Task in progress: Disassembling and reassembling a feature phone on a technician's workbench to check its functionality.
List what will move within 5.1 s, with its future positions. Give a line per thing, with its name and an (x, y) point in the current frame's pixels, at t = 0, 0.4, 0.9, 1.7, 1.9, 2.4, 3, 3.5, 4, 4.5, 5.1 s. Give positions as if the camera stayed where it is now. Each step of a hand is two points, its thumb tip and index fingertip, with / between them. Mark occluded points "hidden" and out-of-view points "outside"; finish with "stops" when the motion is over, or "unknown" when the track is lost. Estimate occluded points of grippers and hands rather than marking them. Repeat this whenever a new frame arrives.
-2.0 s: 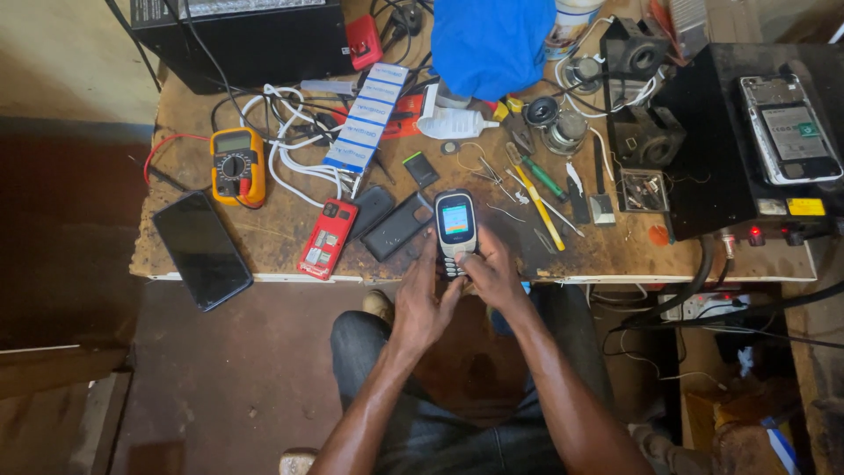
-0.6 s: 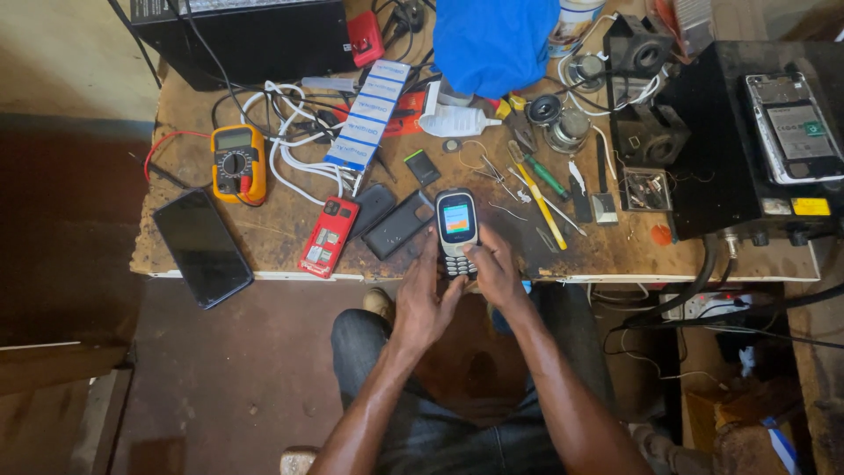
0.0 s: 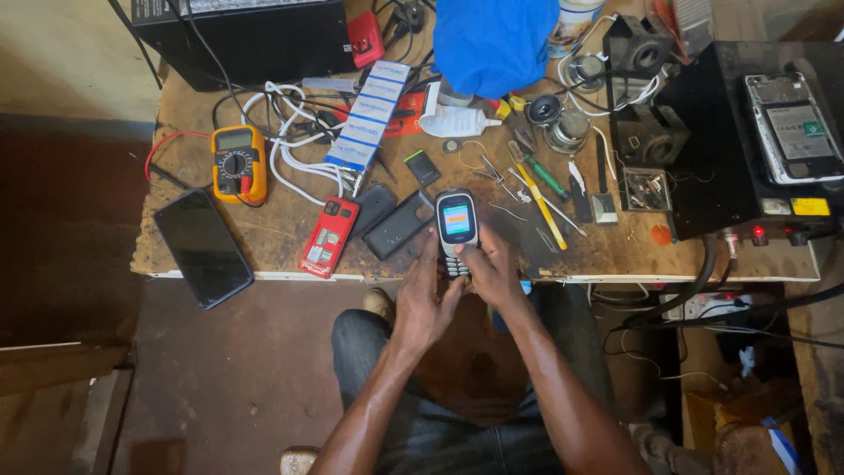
right hand: (460, 243)/(452, 220) (459, 245)/(450, 229) (456, 251)/(450, 242) (459, 247)/(449, 231) (459, 249)/(450, 233) (461, 254)/(453, 239) (462, 249)/(450, 231) (462, 248)/(453, 229) (461, 239)/(461, 215) stops

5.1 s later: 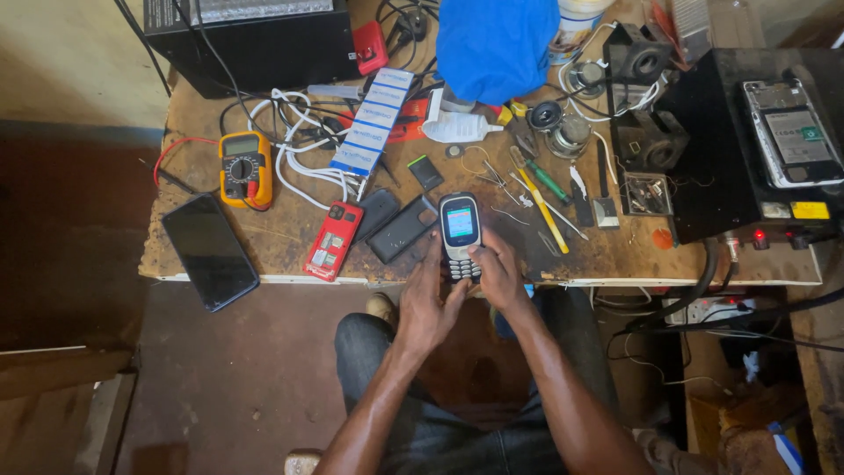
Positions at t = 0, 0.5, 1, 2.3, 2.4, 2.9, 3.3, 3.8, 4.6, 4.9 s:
right hand: (456, 239)/(463, 213) (464, 241)/(463, 213) (466, 240)/(467, 215) (468, 244)/(459, 225) (468, 245)/(460, 226) (465, 245)/(460, 228) (470, 249)/(455, 231) stops

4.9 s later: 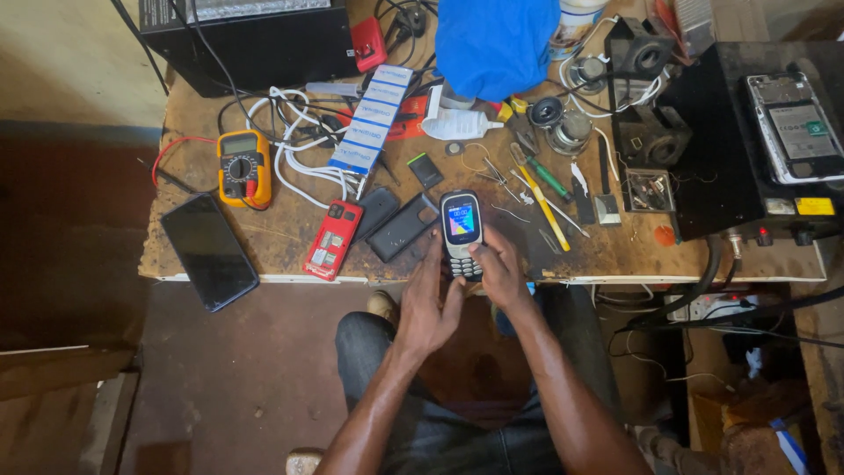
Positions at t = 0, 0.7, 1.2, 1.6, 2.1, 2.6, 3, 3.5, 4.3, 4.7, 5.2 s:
silver and black feature phone: (463, 235) (426, 261) (427, 271) (435, 293) (437, 288) (442, 282) (443, 283) (456, 300) (450, 305) (434, 296) (443, 299)
green-handled screwdriver: (543, 172) (543, 172) (544, 177) (576, 176) (488, 225) (481, 226) (478, 226) (457, 229) (441, 233) (480, 239) (494, 285)
left hand: (461, 278)/(438, 228) (445, 271)/(421, 227) (422, 272)/(455, 263) (400, 282)/(447, 271) (412, 272)/(447, 265) (398, 273)/(428, 255) (397, 272)/(436, 256) (440, 277)/(449, 270) (411, 283)/(463, 278) (390, 268)/(446, 250) (402, 267)/(459, 252)
right hand: (473, 243)/(458, 226) (436, 292)/(430, 249) (570, 199)/(578, 184) (589, 195)/(598, 187) (513, 227)/(516, 227) (512, 229)/(505, 224) (507, 230)/(498, 223) (474, 229)/(479, 219) (451, 236)/(459, 227) (497, 243)/(510, 233) (506, 292)/(526, 278)

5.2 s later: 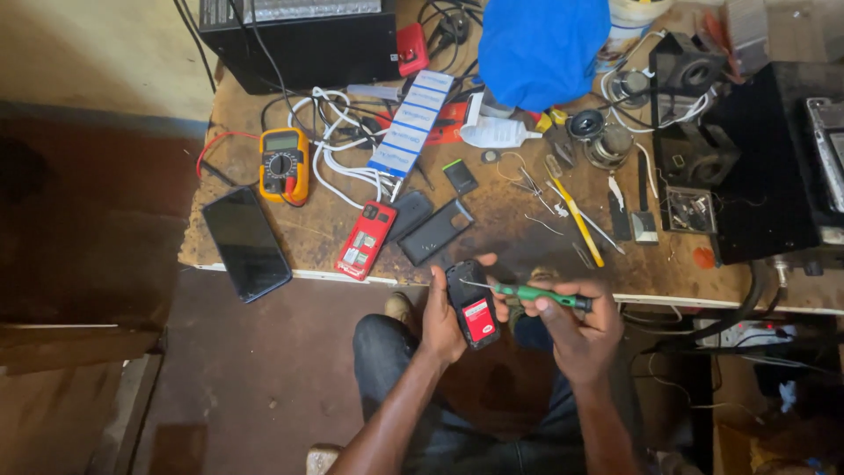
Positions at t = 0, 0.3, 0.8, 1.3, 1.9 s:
green-handled screwdriver: (527, 293) (535, 294) (548, 295) (555, 296) (556, 296)
left hand: (433, 269)/(491, 258) (436, 269)/(498, 264) (478, 287)/(495, 272) (465, 306)/(496, 268) (481, 311)/(494, 277)
right hand: (539, 301)/(560, 289) (550, 298)/(569, 290) (564, 300)/(583, 292) (569, 299)/(586, 295) (571, 300)/(586, 294)

